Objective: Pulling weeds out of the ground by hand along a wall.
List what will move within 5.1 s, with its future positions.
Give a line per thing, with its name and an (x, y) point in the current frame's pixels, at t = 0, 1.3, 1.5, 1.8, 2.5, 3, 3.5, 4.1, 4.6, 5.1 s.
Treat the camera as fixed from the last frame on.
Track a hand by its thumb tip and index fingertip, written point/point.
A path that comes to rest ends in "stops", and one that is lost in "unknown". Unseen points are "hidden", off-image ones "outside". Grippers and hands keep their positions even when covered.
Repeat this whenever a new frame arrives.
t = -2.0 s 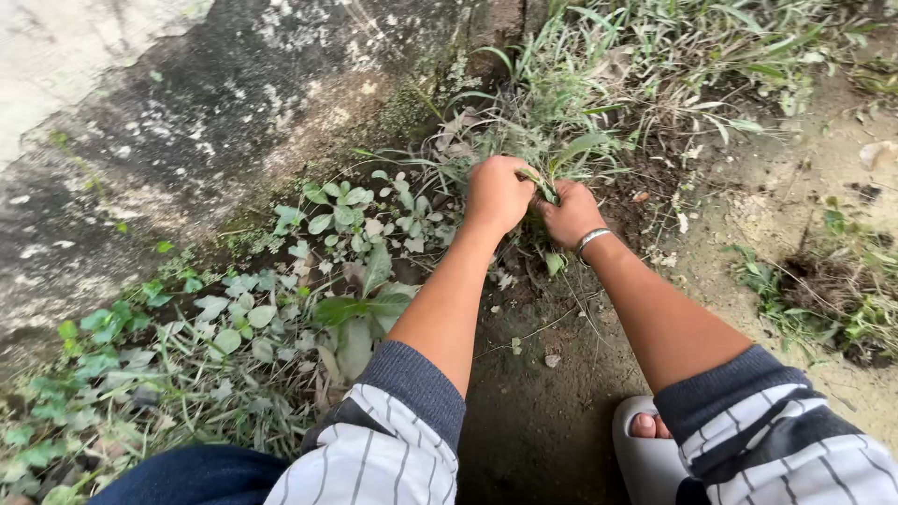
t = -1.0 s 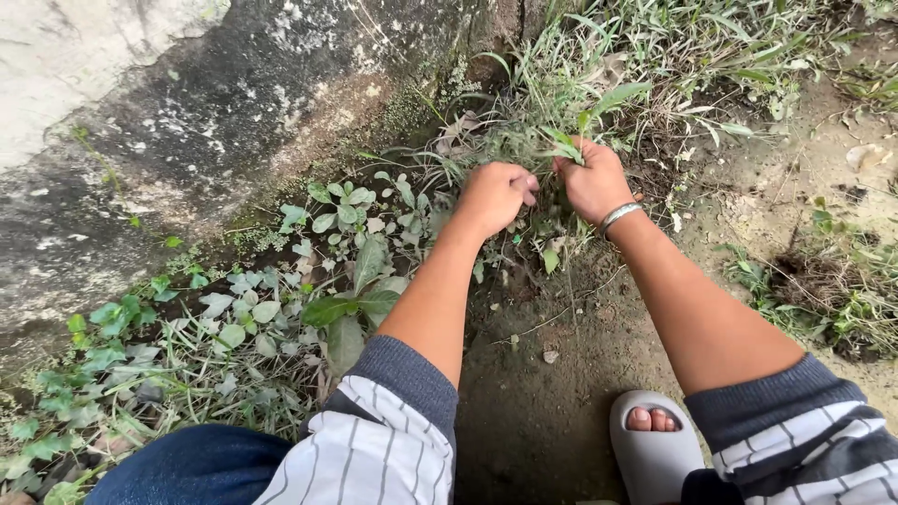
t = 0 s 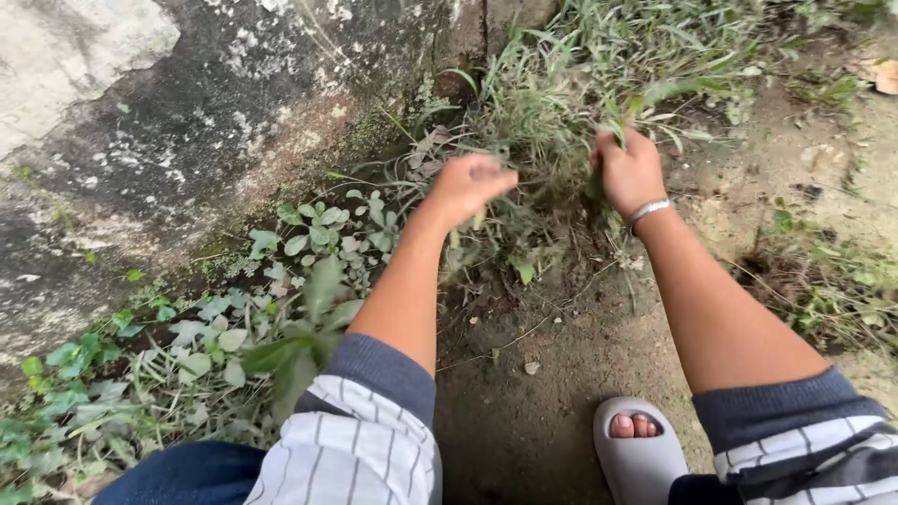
bunch of leafy vines and weeds: (615, 133) (553, 153) (582, 151) (605, 146) (674, 122) (546, 166) (560, 179) (673, 112) (506, 194) (549, 185)
left hand: (517, 166)/(499, 153) (516, 172)/(515, 181) (492, 159)/(477, 156) (456, 279)/(433, 268) (505, 305)/(498, 313) (484, 222)/(470, 234) (571, 142)/(571, 147) (447, 263)/(418, 238) (462, 228)/(446, 234) (525, 176)/(513, 196)
right hand: (603, 132)/(597, 154) (533, 153)/(526, 151) (572, 146)/(564, 142) (596, 135)/(597, 136) (672, 106)/(670, 111) (509, 172)/(520, 168) (493, 192)/(499, 184) (655, 93)/(659, 107) (502, 200)/(495, 197) (511, 201)/(515, 207)

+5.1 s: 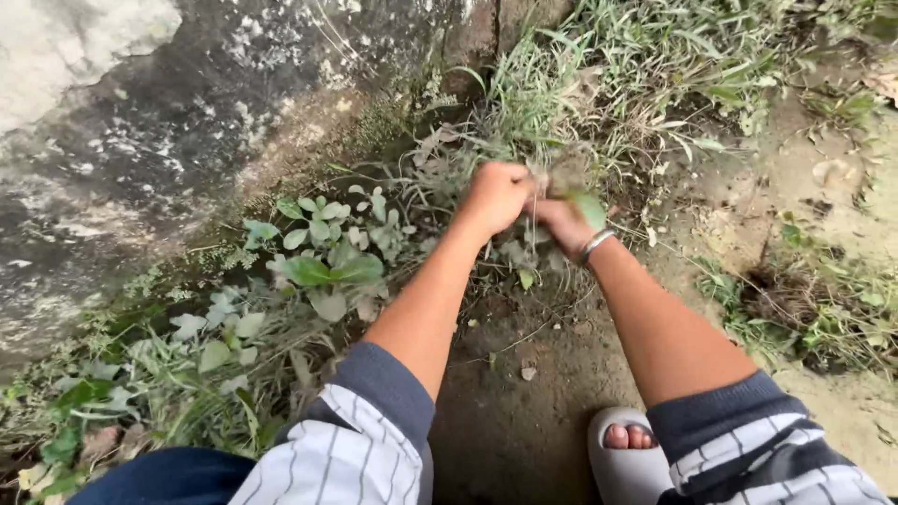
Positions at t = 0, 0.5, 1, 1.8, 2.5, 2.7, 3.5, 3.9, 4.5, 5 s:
bunch of leafy vines and weeds: (564, 189) (533, 208) (607, 161) (580, 203) (653, 167) (591, 190) (617, 175) (579, 205) (640, 155) (573, 197)
left hand: (539, 179)/(526, 199) (520, 188)/(518, 193) (481, 241)/(462, 243) (587, 177)/(590, 172) (509, 242)/(500, 248) (537, 180)/(546, 183) (473, 225)/(462, 230) (558, 188)/(558, 174) (496, 269)/(475, 257) (541, 185)/(533, 187)
right hand: (524, 204)/(528, 210) (504, 227)/(504, 227) (619, 145)/(604, 152) (516, 209)/(515, 184) (612, 142)/(618, 142) (537, 190)/(545, 193) (579, 164)/(578, 180) (524, 213)/(533, 182) (621, 158)/(618, 151) (557, 208)/(557, 192)

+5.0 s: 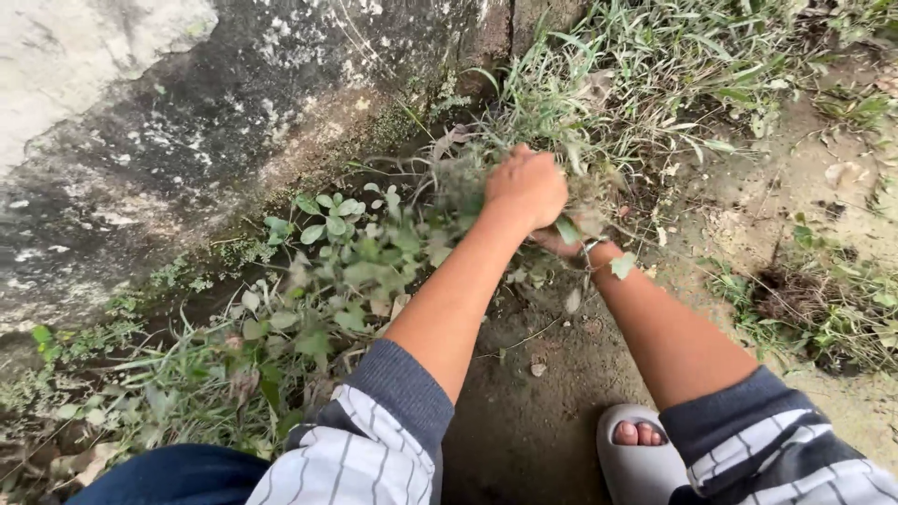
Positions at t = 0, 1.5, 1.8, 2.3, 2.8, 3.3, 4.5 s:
bunch of leafy vines and weeds: (575, 203) (610, 159) (599, 178) (573, 186) (518, 214) (583, 169) (522, 194)
left hand: (544, 191)/(536, 193) (508, 193)/(495, 163) (519, 258)/(507, 229) (481, 261)/(480, 258) (512, 212)/(505, 207) (455, 180)/(460, 173) (499, 215)/(496, 208)
right hand: (559, 214)/(559, 199) (595, 167)/(607, 152) (629, 157)/(634, 147) (603, 156)/(586, 148) (535, 216)/(523, 210) (594, 155)/(561, 158) (525, 178)/(523, 176)

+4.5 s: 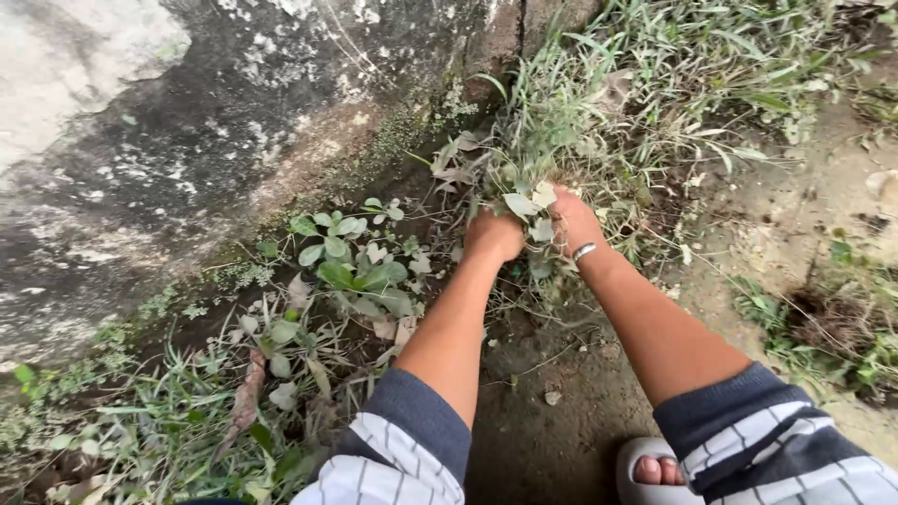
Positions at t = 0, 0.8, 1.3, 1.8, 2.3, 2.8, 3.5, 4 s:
bunch of leafy vines and weeds: (533, 213) (531, 214) (582, 225) (752, 214) (748, 190) (642, 256) (574, 251) (603, 250)
left hand: (509, 234)/(506, 226) (520, 238)/(515, 236) (510, 209)/(520, 204) (574, 310)/(558, 306) (644, 147)/(635, 180) (708, 170)/(707, 197) (525, 249)/(516, 266) (516, 262)/(505, 310)
right hand: (537, 197)/(534, 195) (539, 225)/(529, 208) (621, 221)/(616, 203) (758, 245)/(783, 236) (726, 208)/(714, 199) (588, 249)/(589, 220) (612, 258)/(612, 247) (629, 252)/(636, 241)

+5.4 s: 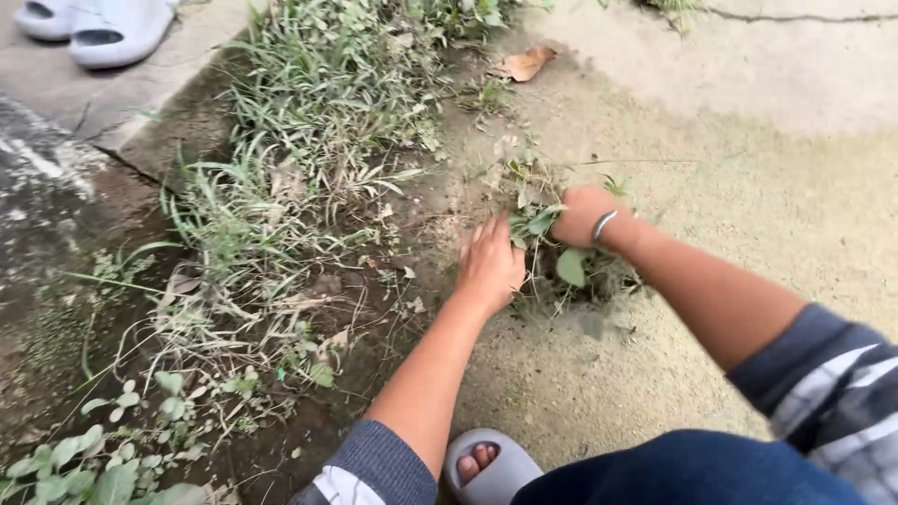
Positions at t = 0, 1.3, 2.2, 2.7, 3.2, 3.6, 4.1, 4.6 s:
bunch of leafy vines and weeds: (550, 236) (510, 290) stops
small handful of pale-leaved weeds: (204, 402) (204, 402) (204, 402) (204, 402) (204, 402) (204, 402) (215, 413) (182, 411)
left hand: (515, 247)/(505, 211) outside/(132, 494) outside outside/(196, 488) (169, 469)/(138, 436) (204, 445)/(184, 412) (196, 438)/(210, 432) (158, 432)/(146, 433)
right hand: (558, 226)/(573, 225) (188, 330)/(191, 283) (277, 447)/(224, 405) (253, 399)/(254, 398) (197, 335)/(194, 335) (228, 403)/(226, 408) (227, 421)/(224, 401) (195, 414)/(192, 407)

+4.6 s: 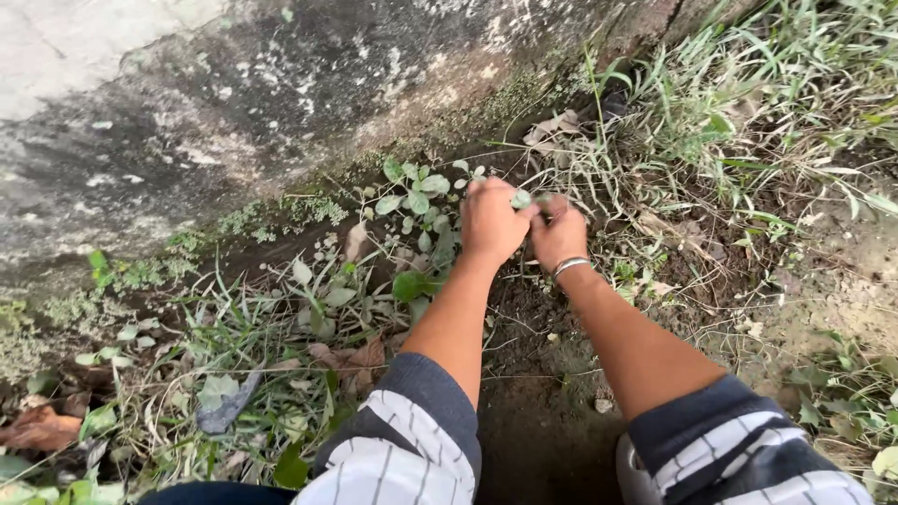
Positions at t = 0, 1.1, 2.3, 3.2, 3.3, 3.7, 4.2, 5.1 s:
small handful of pale-leaved weeds: (525, 203) (594, 173) (519, 208) (532, 208) (538, 211) (542, 214) (524, 204) (509, 214)
left hand: (528, 206)/(518, 198) (531, 274)/(519, 218) (503, 225)/(508, 212) (500, 254)/(496, 205) (500, 250)/(498, 209) (495, 224)/(495, 227) (505, 218)/(516, 209) (474, 229)/(473, 217)
right hand: (534, 215)/(535, 207) (598, 189)/(604, 196) (515, 237)/(505, 224) (516, 242)/(528, 218) (518, 250)/(537, 216) (520, 250)/(552, 210) (510, 230)/(519, 219) (506, 235)/(517, 224)

